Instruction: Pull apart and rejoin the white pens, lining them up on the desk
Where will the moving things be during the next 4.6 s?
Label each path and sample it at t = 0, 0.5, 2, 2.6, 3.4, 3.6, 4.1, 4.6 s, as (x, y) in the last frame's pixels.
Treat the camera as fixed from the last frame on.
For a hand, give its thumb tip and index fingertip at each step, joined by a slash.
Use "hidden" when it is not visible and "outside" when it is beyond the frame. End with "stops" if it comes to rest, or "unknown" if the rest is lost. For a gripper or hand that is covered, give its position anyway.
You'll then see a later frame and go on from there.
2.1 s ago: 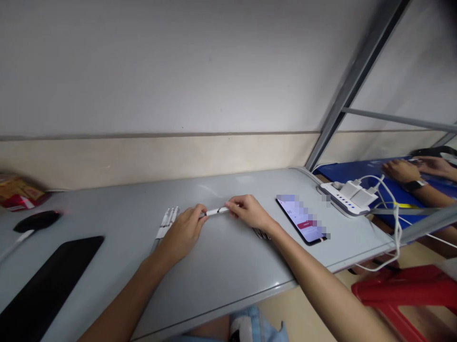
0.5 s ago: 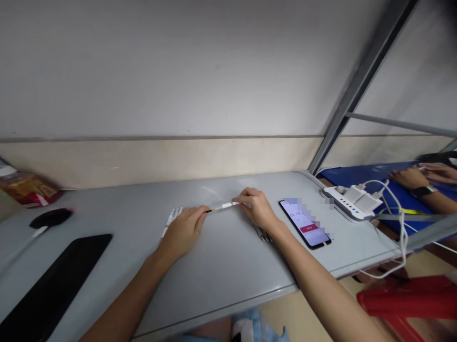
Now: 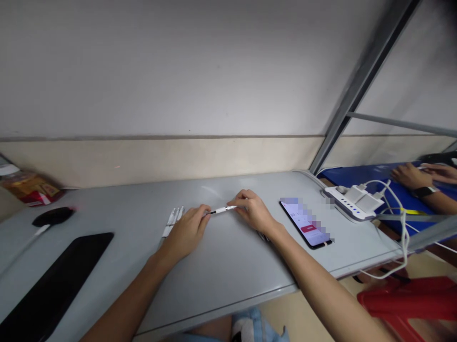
white pen with gray grip: (221, 210) (220, 210) (217, 209) (218, 209) (216, 215) (217, 215) (254, 198) (253, 200)
left hand: (210, 216)/(213, 215) (211, 217)/(213, 217) (209, 215)/(212, 216) (209, 215)/(212, 217) (198, 221)/(206, 226) (201, 220)/(209, 225) (183, 210)/(182, 208) (184, 215)/(184, 214)
right hand: (235, 208)/(227, 205) (230, 211)/(229, 205) (231, 206)/(232, 210) (231, 206)/(233, 216) (226, 215)/(222, 217) (226, 213)/(227, 220) (255, 182)/(252, 176) (253, 183)/(251, 177)

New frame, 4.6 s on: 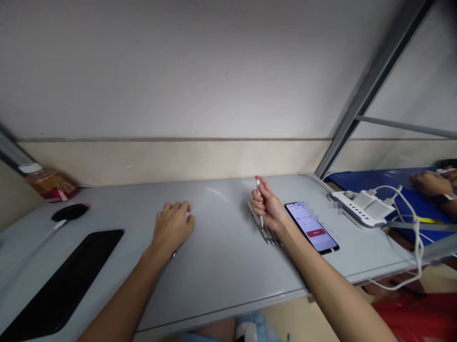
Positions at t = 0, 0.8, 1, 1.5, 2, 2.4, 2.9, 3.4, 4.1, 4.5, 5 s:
white pen with gray grip: (260, 202) (247, 216) (247, 220) (257, 226) stops
white pen with gray grip: (180, 236) (180, 236) (180, 236) (180, 236) (188, 224) (197, 220) (219, 219) (225, 210) stops
left hand: (190, 215)/(190, 214) (190, 217)/(191, 216) (191, 217)/(192, 216) (191, 218)/(192, 216) (190, 219)/(191, 218) (199, 217)/(199, 218) (221, 221)/(223, 217) (217, 217)/(220, 216) (214, 215)/(216, 219) (204, 218)/(209, 225) (215, 216)/(214, 221)
right hand: (259, 185)/(257, 179) (244, 200)/(242, 196) (242, 207)/(243, 202) (245, 212)/(246, 204) (245, 211)/(245, 204) (247, 201)/(247, 197) (232, 213)/(230, 214) (238, 202)/(243, 216) (238, 202)/(241, 219) (235, 207)/(238, 219) (236, 207)/(235, 213)

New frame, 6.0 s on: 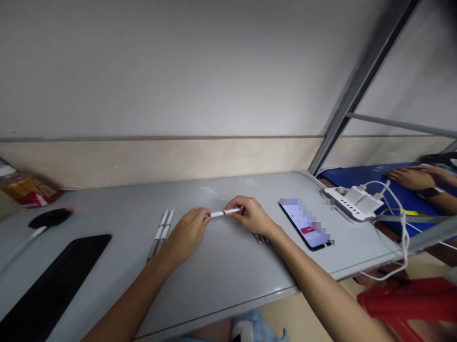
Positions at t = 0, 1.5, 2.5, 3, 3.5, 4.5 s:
right hand: (231, 213)/(227, 214) (228, 214)/(224, 214) (231, 213)/(232, 214) (232, 209)/(234, 217) (230, 214)/(229, 210) (231, 204)/(234, 214)

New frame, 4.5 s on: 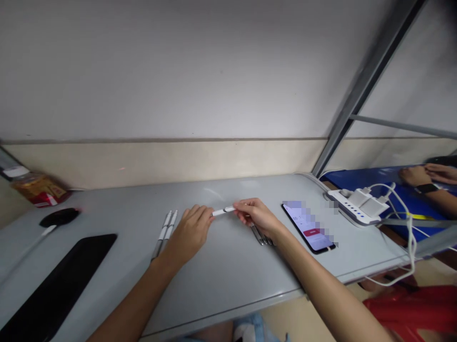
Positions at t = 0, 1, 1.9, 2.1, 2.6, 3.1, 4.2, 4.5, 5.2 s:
white pen with gray grip: (221, 212) (258, 207) (239, 223) (242, 227) (249, 233) stops
white pen with gray grip: (168, 235) (168, 235) (168, 235) (168, 235) (169, 235) (185, 227) (211, 219) (210, 210) (215, 214)
left hand: (211, 219)/(214, 221) (174, 210)/(175, 207) (178, 218)/(176, 215) (180, 217)/(176, 214) (179, 215)/(173, 215) (194, 219)/(188, 224) (199, 223)/(203, 229) (203, 217)/(205, 225) (210, 219)/(211, 219)
right hand: (234, 205)/(237, 216) (250, 189)/(246, 182) (239, 208)/(238, 204) (238, 211)/(238, 204) (239, 213)/(239, 204) (235, 213)/(233, 206) (229, 212)/(231, 220) (231, 212)/(227, 208) (231, 213)/(229, 210)

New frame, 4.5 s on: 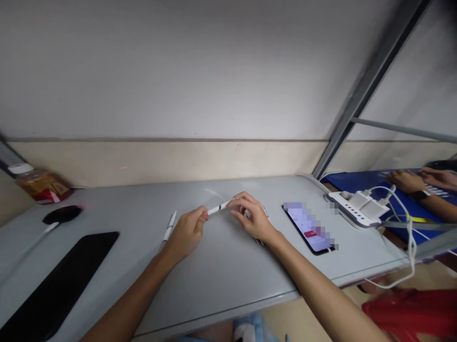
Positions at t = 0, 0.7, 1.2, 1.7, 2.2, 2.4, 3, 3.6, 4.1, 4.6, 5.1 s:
white pen with gray grip: (215, 209) (219, 213) (218, 214) (219, 215) (224, 211) (225, 210) (219, 215) (221, 215) (220, 216) (218, 216) (217, 220)
left hand: (205, 216)/(207, 224) (212, 219)/(213, 219) (210, 218)/(211, 223) (212, 219)/(212, 226) (210, 219)/(219, 212) (208, 217)/(215, 213) (212, 219)/(214, 222) (213, 219)/(214, 224) (213, 220)/(215, 224) (213, 220)/(214, 225) (202, 220)/(206, 228)
right hand: (234, 212)/(229, 208) (233, 213)/(232, 210) (233, 213)/(228, 207) (237, 214)/(230, 214) (244, 210)/(236, 208) (247, 207)/(240, 205) (236, 214)/(229, 212) (235, 212)/(235, 219) (234, 215)/(234, 218) (233, 219)/(230, 211) (229, 217)/(231, 229)

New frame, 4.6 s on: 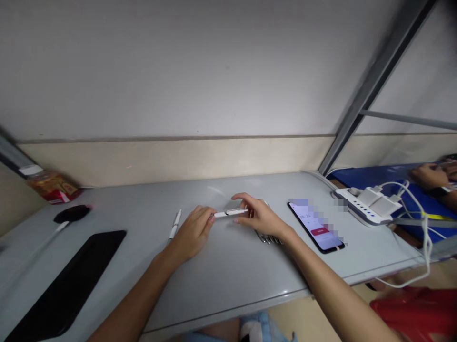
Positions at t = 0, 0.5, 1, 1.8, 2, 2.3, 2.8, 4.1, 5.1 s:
white pen with gray grip: (222, 214) (221, 217) (258, 204) (258, 207) (250, 207) (247, 215) (248, 222) hidden hidden
white pen with gray grip: (173, 232) (173, 232) (174, 227) (176, 221) (178, 222) (181, 223) (183, 223) (219, 219) (222, 217)
left hand: (216, 218)/(218, 222) (206, 218)/(210, 226) (202, 209)/(201, 209) (184, 217)/(181, 213) (183, 218)/(182, 214) (186, 220)/(185, 216) (188, 219)/(187, 216) (223, 223)/(222, 220) (209, 221)/(212, 229)
right hand: (237, 216)/(233, 209) (233, 215)/(236, 227) (258, 185)/(253, 182) (257, 186)/(254, 188) (249, 191)/(243, 191) (239, 206)/(237, 203) (245, 213)/(242, 199) (230, 217)/(229, 220) (233, 211)/(240, 224)

